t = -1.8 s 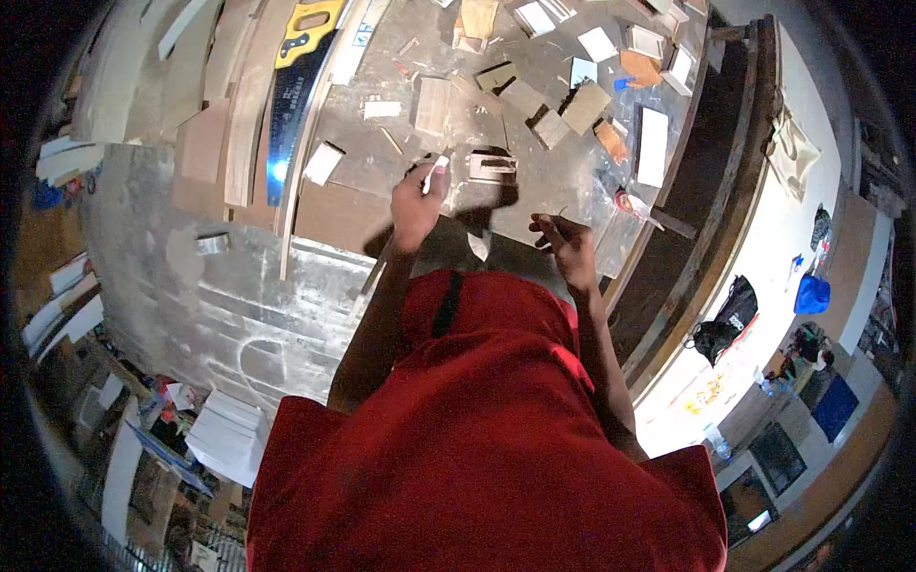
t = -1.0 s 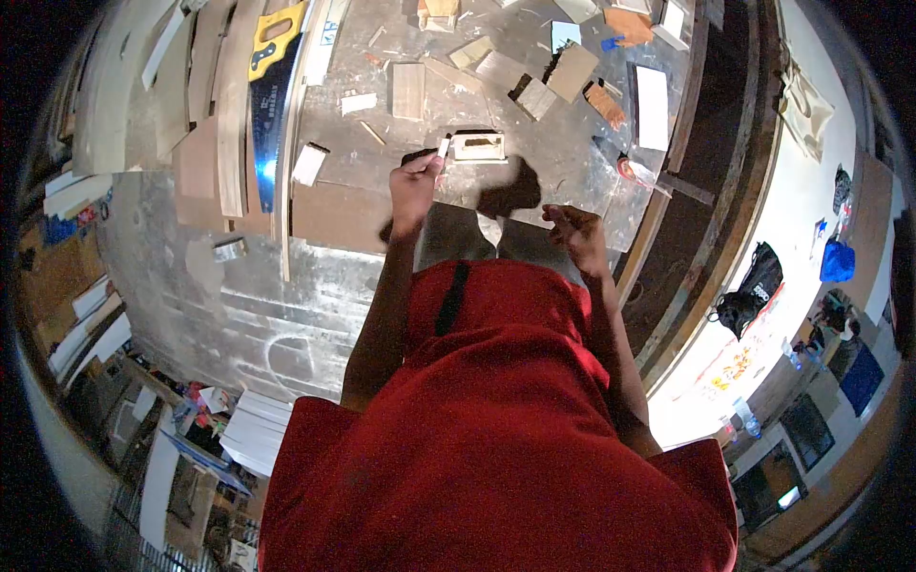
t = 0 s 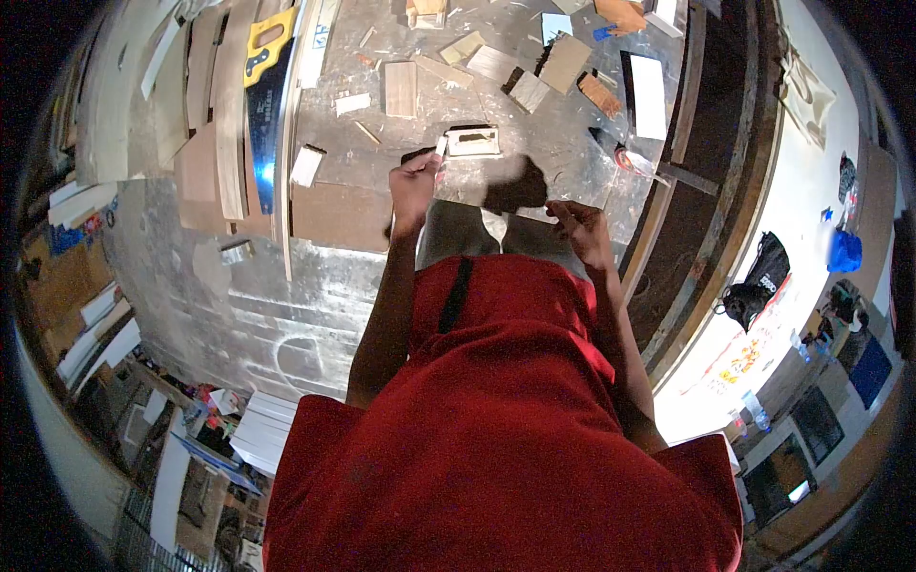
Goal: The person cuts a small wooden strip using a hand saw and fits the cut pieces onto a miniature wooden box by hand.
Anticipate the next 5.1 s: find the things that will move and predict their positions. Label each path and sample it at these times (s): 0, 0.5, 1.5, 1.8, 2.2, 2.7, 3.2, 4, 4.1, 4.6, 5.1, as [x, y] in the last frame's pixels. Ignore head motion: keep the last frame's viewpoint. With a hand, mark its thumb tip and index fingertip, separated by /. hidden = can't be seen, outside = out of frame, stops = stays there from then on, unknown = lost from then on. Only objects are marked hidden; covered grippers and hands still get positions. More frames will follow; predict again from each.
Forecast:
hand saw with yellow handle: [265, 100] [265, 100] [278, 101] [279, 91] hidden [870, 340] [774, 299] [702, 264] [681, 245] [641, 206] [637, 205]
long thin wooden strip: [438, 160] [353, 264] [295, 355] [264, 353] [268, 361] hidden [720, 331] [596, 236] [594, 226] [605, 220] [604, 218]
left hand: [439, 157]/[441, 153] [390, 190]/[393, 192] [294, 299]/[297, 299] [270, 288]/[271, 287] [337, 319]/[328, 315] unknown
right hand: [557, 206]/[549, 206] [557, 199]/[557, 198] [250, 46]/[256, 22] [247, 27]/[257, 5] unknown

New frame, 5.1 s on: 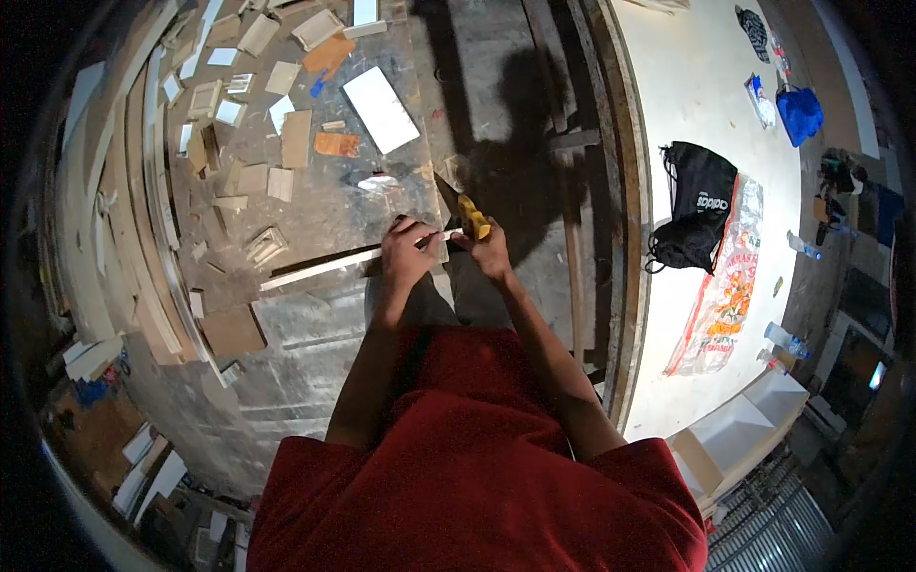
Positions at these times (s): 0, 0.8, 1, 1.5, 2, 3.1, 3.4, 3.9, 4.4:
hand saw with yellow handle: [464, 210] [526, 254] [481, 264] [449, 266] [452, 255] [440, 236] [434, 234] [441, 246] [491, 262]
left hand: [439, 236]/[433, 231] [424, 234]/[423, 230] [434, 238]/[433, 236] [428, 237]/[429, 232] [433, 245]/[436, 232] [428, 242]/[436, 231] [428, 252]/[439, 237] stops
right hand: [453, 235]/[467, 221] [530, 274]/[524, 278] [500, 301]/[501, 305] [450, 330]/[456, 330] [450, 307]/[456, 316] [441, 299]/[439, 285] [437, 301]/[436, 283] [437, 289]/[445, 285] [487, 284]/[482, 300]

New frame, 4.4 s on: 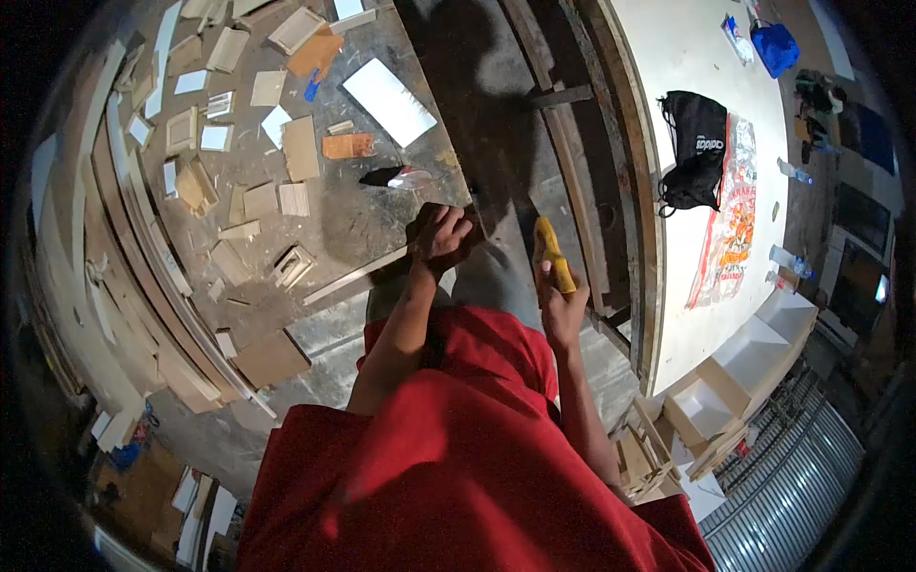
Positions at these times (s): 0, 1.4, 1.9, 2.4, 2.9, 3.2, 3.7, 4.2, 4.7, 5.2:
hand saw with yellow handle: [545, 240] [510, 252] [507, 248] [508, 243] [497, 229] [497, 230] [507, 246] [500, 240] [503, 254] [504, 257]
right hand: [547, 262]/[542, 276] [521, 309]/[524, 308] [526, 323]/[520, 306] [522, 308]/[521, 299] [515, 293]/[514, 279] [506, 290]/[506, 282] [522, 315]/[515, 293] [510, 290]/[509, 287] [506, 304]/[511, 305] [504, 297]/[511, 297]

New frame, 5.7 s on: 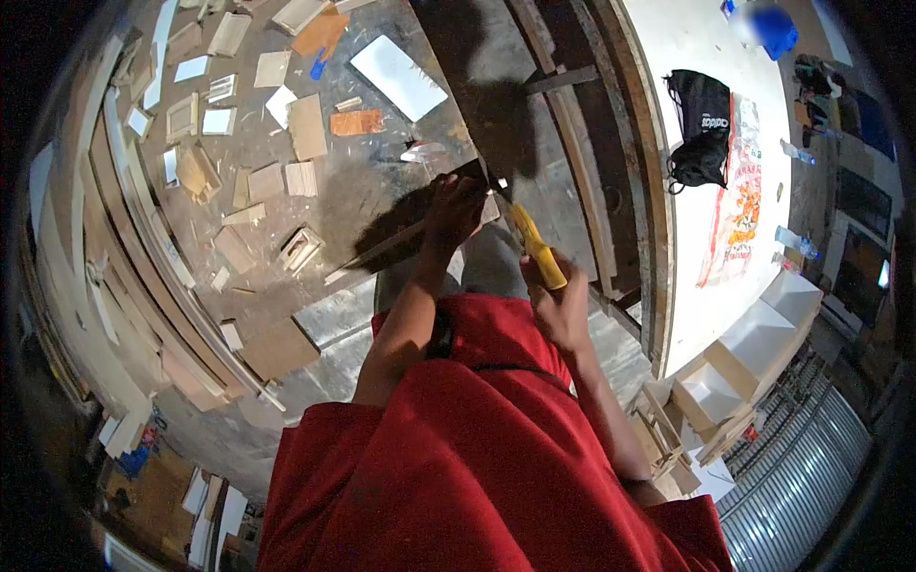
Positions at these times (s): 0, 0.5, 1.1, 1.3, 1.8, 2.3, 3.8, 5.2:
hand saw with yellow handle: [521, 222] [528, 224] [530, 220] [524, 223] [530, 225] [528, 171] [501, 171] [580, 183]
long thin wooden strip: [414, 230] [416, 228] [412, 230] [415, 230] [412, 232] [410, 230] [417, 228] [303, 291]
left hand: [483, 200]/[485, 189] [477, 209]/[481, 191] [481, 207]/[482, 191] [482, 201]/[483, 190] [482, 201]/[481, 190] [487, 197]/[486, 191] [487, 195]/[486, 188] [307, 302]/[311, 301]
right hand: [536, 284]/[528, 262] [533, 260]/[535, 257] [545, 280]/[537, 254] [530, 268]/[530, 260] [540, 280]/[535, 258] [518, 184]/[519, 191] [499, 179]/[502, 193] [583, 186]/[578, 196]

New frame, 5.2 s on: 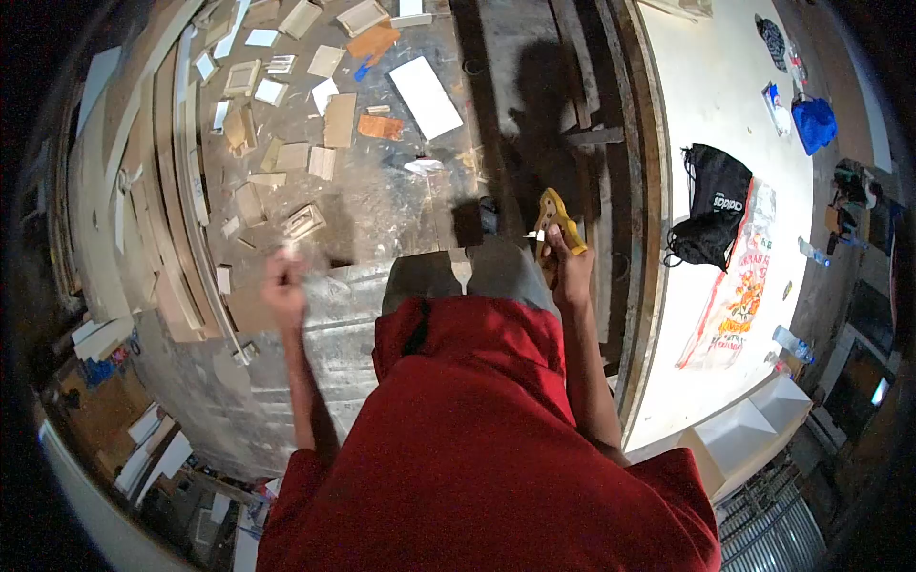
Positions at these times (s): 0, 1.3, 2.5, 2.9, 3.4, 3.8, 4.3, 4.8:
hand saw with yellow handle: [552, 222] [473, 278] [548, 254] [527, 243] [509, 241] [546, 236] [535, 234] [508, 235]
long thin wooden strip: [292, 253] [183, 275] stops
small cut wooden piece: [540, 235] [485, 300] [472, 221] [474, 218] [473, 217] [478, 213] [478, 206] [479, 205]
left hand: [292, 262]/[295, 264] [241, 259]/[235, 251] [478, 216]/[479, 212] [482, 217]/[480, 214] [478, 219]/[477, 217] [475, 219]/[475, 210] [474, 206]/[477, 200] [472, 205]/[471, 204]
right hand: [553, 225]/[549, 234] [494, 304]/[489, 321] [543, 273]/[542, 285] [528, 276]/[522, 284] [502, 271]/[502, 283] [536, 245]/[531, 254] [531, 254]/[527, 266] [500, 275]/[504, 281]

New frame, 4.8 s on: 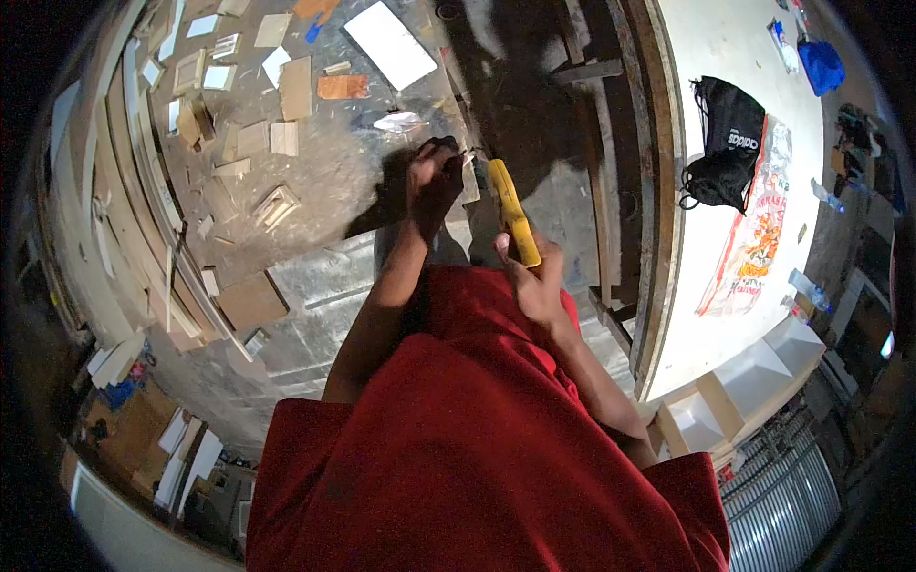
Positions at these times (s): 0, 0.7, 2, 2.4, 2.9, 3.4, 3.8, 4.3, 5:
hand saw with yellow handle: [504, 192] [480, 183] [483, 175] [482, 185] [496, 185] [486, 187] [484, 187] [521, 193] [497, 178]
right hand: [499, 241]/[505, 247] [479, 219]/[478, 216] [496, 232]/[488, 216] [486, 226]/[489, 234] [500, 239]/[499, 224] [491, 226]/[495, 237] [487, 226]/[492, 234] [521, 223]/[520, 222] [499, 222]/[499, 214]

